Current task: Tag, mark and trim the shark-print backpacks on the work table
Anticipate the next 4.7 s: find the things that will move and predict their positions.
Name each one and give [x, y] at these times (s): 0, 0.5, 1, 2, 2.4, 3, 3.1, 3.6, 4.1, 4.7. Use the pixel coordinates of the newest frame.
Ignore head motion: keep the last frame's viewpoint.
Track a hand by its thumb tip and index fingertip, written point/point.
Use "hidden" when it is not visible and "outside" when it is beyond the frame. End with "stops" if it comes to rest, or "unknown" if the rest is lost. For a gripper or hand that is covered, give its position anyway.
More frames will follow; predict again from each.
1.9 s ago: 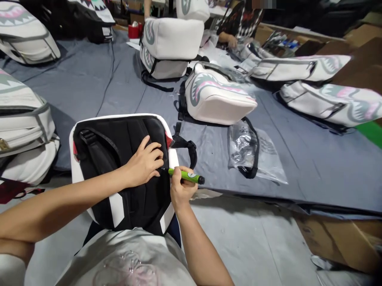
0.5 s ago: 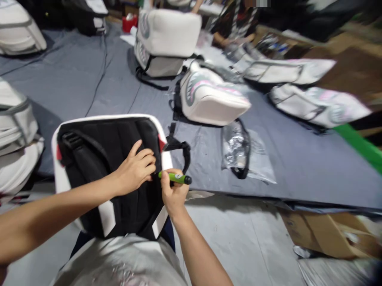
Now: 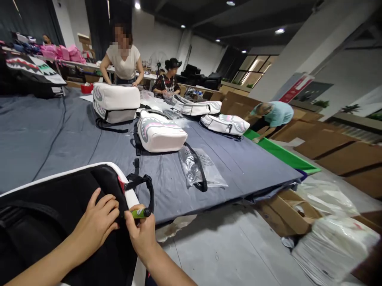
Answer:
green marker pen: [139, 213] [136, 214] [156, 233] [140, 258] [147, 230] [137, 215] [138, 216] [134, 214] stops
white shark-print backpack with black back: [69, 234] [67, 241] [69, 285] [126, 275] [125, 267] [118, 251] [117, 250] [114, 243] stops
left hand: [116, 216]/[120, 215] [114, 219]/[115, 216] [111, 242]/[104, 243] [116, 209]/[127, 177] [118, 215]/[136, 181] [118, 202]/[131, 174] [118, 200]/[131, 174] [119, 199]/[129, 175] stops
right hand: [127, 212]/[126, 216] [127, 212]/[127, 216] [141, 236]/[137, 226] [127, 254]/[120, 244] [135, 228]/[134, 216] [128, 219]/[122, 214] stops

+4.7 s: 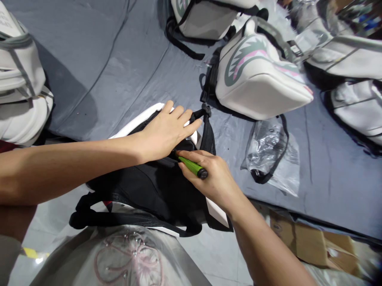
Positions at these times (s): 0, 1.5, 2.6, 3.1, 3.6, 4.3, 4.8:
green marker pen: [192, 165] [192, 165] [174, 163] [167, 160] [169, 158] [163, 158] [160, 160]
white shark-print backpack with black back: [159, 173] [159, 173] [170, 191] [171, 186] [166, 184] stops
left hand: [178, 142]/[203, 121] [175, 142]/[202, 121] [143, 137]/[182, 112] [143, 133]/[181, 111] [145, 135]/[181, 110] [146, 130]/[178, 111] [145, 130]/[177, 110]
right hand: [181, 163]/[174, 155] [180, 163]/[172, 155] [161, 164]/[159, 150] [156, 155]/[153, 146] [157, 156]/[154, 148] [155, 155]/[150, 149] [155, 155]/[149, 149]

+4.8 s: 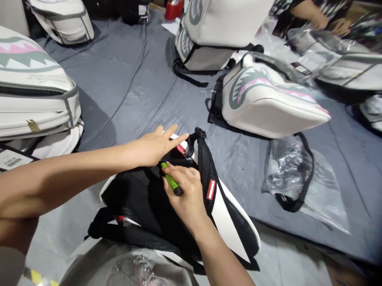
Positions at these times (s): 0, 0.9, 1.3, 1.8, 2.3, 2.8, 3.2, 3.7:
green marker pen: [171, 180] [172, 178] [171, 174] [235, 268] [318, 203] [292, 202] [312, 220] [256, 185]
white shark-print backpack with black back: [176, 203] [177, 209] [179, 208] [173, 205] [189, 197] [188, 198] [184, 201] [192, 231]
small dark tag card: hidden hidden hidden hidden hidden hidden [298, 210] [221, 171]
left hand: [157, 152]/[186, 134] [154, 153]/[185, 135] [153, 151]/[185, 134] [153, 148]/[180, 133] [153, 148]/[177, 133] [154, 148]/[179, 133] [157, 148]/[181, 133] [162, 161]/[190, 133]
right hand: [166, 175]/[161, 170] [165, 174]/[162, 168] [164, 173]/[162, 168] [202, 272]/[201, 265] [321, 209]/[328, 195] [288, 202]/[290, 194] [312, 218]/[302, 212] [236, 177]/[226, 174]

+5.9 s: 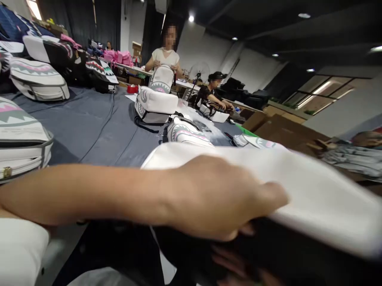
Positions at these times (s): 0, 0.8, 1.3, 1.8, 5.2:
white shark-print backpack with black back: [257, 218] [198, 129] [195, 131] stops
white shark-print backpack with black back: [21, 139] [21, 139] outside outside [139, 204]
left hand: [223, 228]/[251, 204] [193, 141]/[197, 137] outside outside [137, 207]/[135, 207]

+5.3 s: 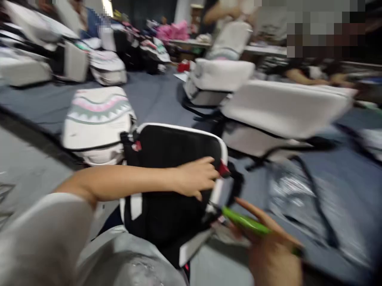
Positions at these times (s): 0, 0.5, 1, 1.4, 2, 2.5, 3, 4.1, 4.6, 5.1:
green marker pen: [254, 226] [239, 218] [236, 214] [237, 212] [235, 205] [238, 204] [235, 204] [233, 210] [238, 236] [224, 232]
white shark-print backpack with black back: [173, 191] [171, 175] [169, 172] [170, 171] [171, 169] [170, 169] [170, 172] [172, 174] [177, 192] [195, 237]
left hand: [189, 197]/[192, 190] [203, 200]/[207, 188] [203, 198]/[205, 187] [203, 198]/[205, 187] [203, 197]/[205, 187] [202, 198]/[205, 186] [202, 198]/[206, 187] [202, 199]/[205, 188] [201, 194]/[201, 180] [196, 195]/[194, 189]
right hand: [227, 201]/[222, 190] [223, 200]/[219, 201] [218, 195]/[216, 196] [216, 193]/[215, 195] [216, 190]/[215, 194] [216, 190]/[215, 194] [217, 190]/[215, 195] [215, 196]/[213, 196] [220, 212]/[226, 201] [217, 209]/[215, 198]

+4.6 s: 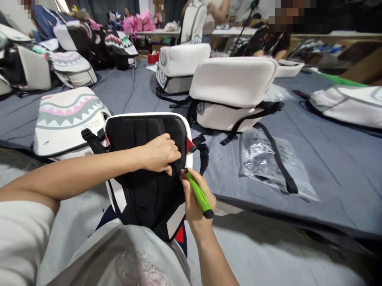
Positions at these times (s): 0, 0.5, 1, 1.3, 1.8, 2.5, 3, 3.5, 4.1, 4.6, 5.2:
green marker pen: [198, 194] [186, 194] [167, 198] [175, 196] [186, 160] [195, 167] [173, 166] [172, 167] [167, 167] stops
white shark-print backpack with black back: [149, 173] [166, 206] [167, 202] [164, 198] [160, 193] [152, 185] [156, 184] [156, 184] [155, 183] [150, 180] [151, 179]
left hand: [171, 170]/[169, 157] [162, 171]/[161, 166] [157, 158]/[163, 137] [159, 169]/[176, 136] [161, 164]/[176, 138] [161, 161]/[172, 134] [160, 160]/[171, 135] [160, 158]/[171, 135] stops
right hand: [184, 179]/[187, 168] [181, 177]/[174, 167] [159, 181]/[153, 174] [165, 183]/[161, 175] [174, 159]/[181, 147] [182, 160]/[187, 153] [170, 169]/[163, 164] [170, 169]/[161, 165] [165, 168]/[161, 165] stops

